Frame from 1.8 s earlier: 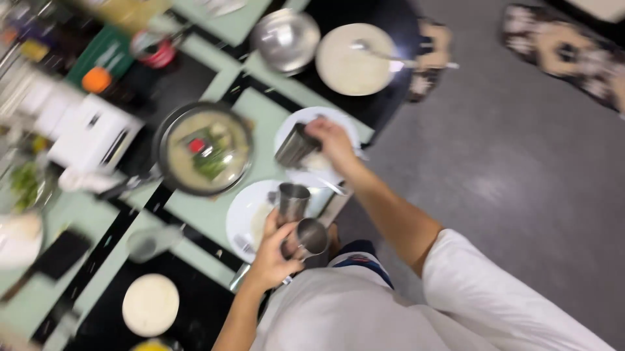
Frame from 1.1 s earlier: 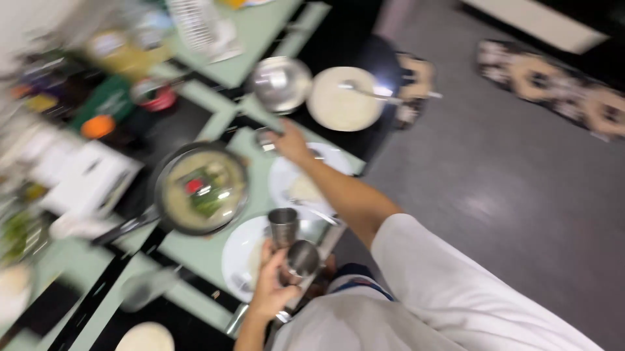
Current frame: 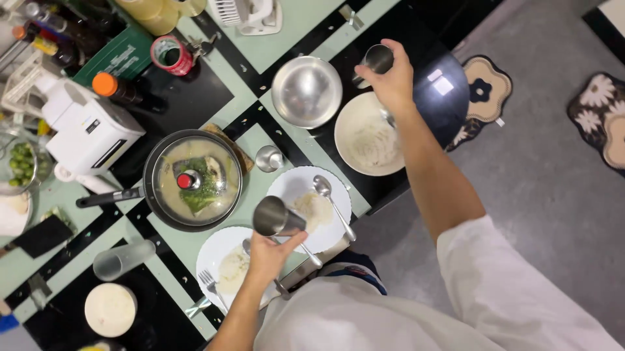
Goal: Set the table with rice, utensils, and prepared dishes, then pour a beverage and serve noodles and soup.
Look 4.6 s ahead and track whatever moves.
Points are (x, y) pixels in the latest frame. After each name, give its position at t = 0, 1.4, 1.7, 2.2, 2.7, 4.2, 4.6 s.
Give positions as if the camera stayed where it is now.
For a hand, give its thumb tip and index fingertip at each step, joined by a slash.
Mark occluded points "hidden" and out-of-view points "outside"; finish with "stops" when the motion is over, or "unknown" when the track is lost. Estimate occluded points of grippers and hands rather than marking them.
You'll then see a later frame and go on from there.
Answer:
stainless steel cup: (375, 63) (341, 128) (341, 128) hidden hidden hidden hidden
stainless steel cup: (276, 217) (181, 216) (153, 243) (153, 243) (153, 243) (153, 243) hidden
left hand: (305, 238)/(295, 220) (206, 218)/(165, 210) (233, 277)/(208, 256) outside/(236, 327) outside outside outside
right hand: (357, 68)/(380, 41) (324, 271)/(329, 262) (335, 297)/(340, 287) outside/(252, 337) outside outside outside

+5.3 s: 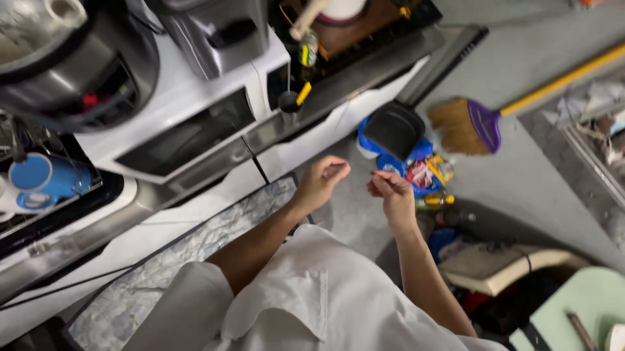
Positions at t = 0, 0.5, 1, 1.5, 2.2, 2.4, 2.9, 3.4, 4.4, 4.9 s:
cream saucepan with noodles: (342, 8) (342, 8) outside outside outside outside outside outside outside outside
left hand: (345, 173)/(342, 172) (304, 86)/(301, 75) (274, 45)/(270, 36) (281, 41)/(278, 35) (287, 22)/(283, 19) (283, 12)/(279, 7) outside outside outside outside
right hand: (378, 177)/(374, 174) (329, 47)/(325, 46) (266, 21)/(264, 28) outside/(342, 0) outside outside outside outside outside outside

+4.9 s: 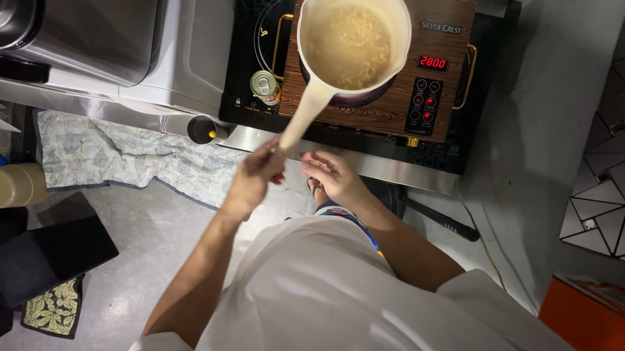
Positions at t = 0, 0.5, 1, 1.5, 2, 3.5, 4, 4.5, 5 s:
cream saucepan with noodles: (353, 39) (354, 40) (358, 48) (367, 59) (387, 70) (387, 70) (387, 70) (387, 70) hidden
left hand: (281, 156)/(284, 139) (237, 114)/(244, 113) (224, 91)/(229, 94) (228, 91)/(225, 89) (296, 175)/(286, 156) (267, 208)/(284, 187) (280, 227)/(297, 205) (246, 269)/(244, 237) outside
right hand: (307, 167)/(301, 160) (302, 171)/(296, 163) (302, 172)/(297, 162) (305, 173)/(299, 164) (340, 153)/(338, 143) (287, 193)/(283, 179) (312, 231)/(311, 223) (262, 275)/(263, 262) outside

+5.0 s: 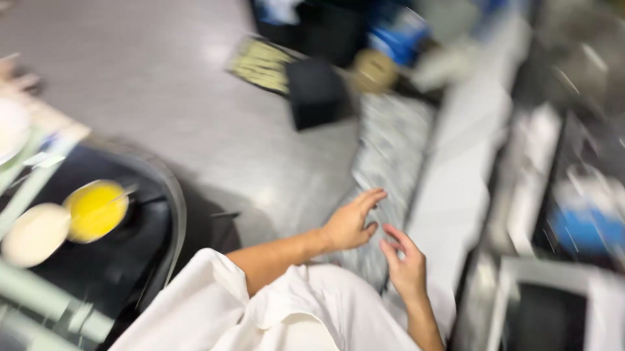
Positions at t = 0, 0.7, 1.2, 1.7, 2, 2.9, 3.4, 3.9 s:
left hand: (372, 227)/(385, 193) (152, 193)/(115, 172) (64, 137)/(8, 136) outside outside outside outside outside
right hand: (382, 243)/(386, 227) (183, 180)/(180, 172) (73, 135)/(72, 134) outside outside outside outside outside

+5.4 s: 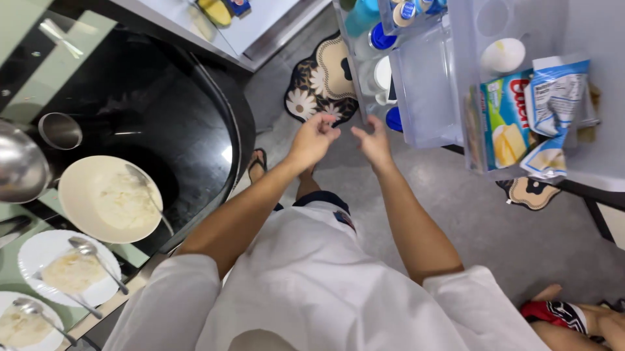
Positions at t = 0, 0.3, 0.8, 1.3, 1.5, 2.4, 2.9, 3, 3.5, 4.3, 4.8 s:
stainless steel cup: (62, 131) (62, 131) (62, 131) (62, 131) (62, 131) (62, 131) (27, 42) (18, 39) (32, 36) (58, 33) (76, 34)
pink refrigerator door: (478, 88) (478, 88) (478, 88) (478, 88) (478, 88) outside outside stops
clear pitcher with white lid and navy handle: (383, 78) (383, 78) outside outside (139, 46) hidden outside outside outside outside outside
left hand: (338, 131)/(333, 120) (332, 124)/(325, 113) (325, 126)/(319, 119) (331, 115)/(324, 108) (312, 123)/(307, 113) (152, 67)/(96, 26) (138, 53)/(101, 19) (135, 52)/(97, 17) (138, 49)/(102, 17) (142, 47)/(105, 14) (145, 51)/(110, 17)
right hand: (352, 130)/(364, 117) (370, 82)/(376, 83) (373, 70)/(394, 48) (366, 79)/(378, 57) (354, 90)/(369, 69) (160, 16)/(163, 2) (81, 1)/outside outside outside outside outside

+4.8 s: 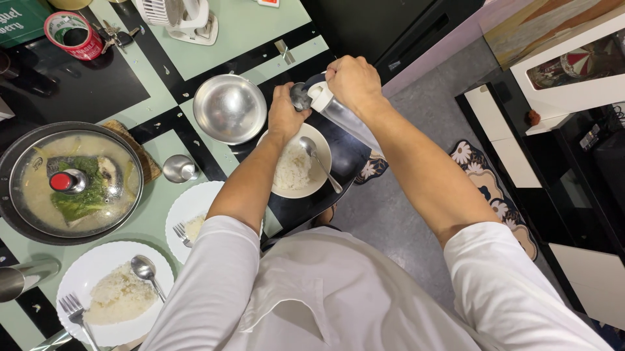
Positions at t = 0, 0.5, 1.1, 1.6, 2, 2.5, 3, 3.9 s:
stainless steel cup: (180, 169) (180, 169) (180, 169) (180, 169) (183, 183) (180, 183) (183, 179) (248, 122)
left hand: (310, 112)/(293, 83) (305, 115)/(286, 87) (303, 115)/(278, 84) (212, 185)/(182, 164) (207, 188)/(163, 167) (201, 188)/(161, 167) (205, 184)/(161, 162) (263, 132)/(224, 101)
right hand: (329, 71)/(329, 72) (320, 76)/(318, 78) (317, 75)/(316, 76) (312, 78)/(313, 79) (313, 78)/(313, 80) (315, 76)/(314, 78) (311, 76)/(312, 76) (348, 58)/(345, 55)

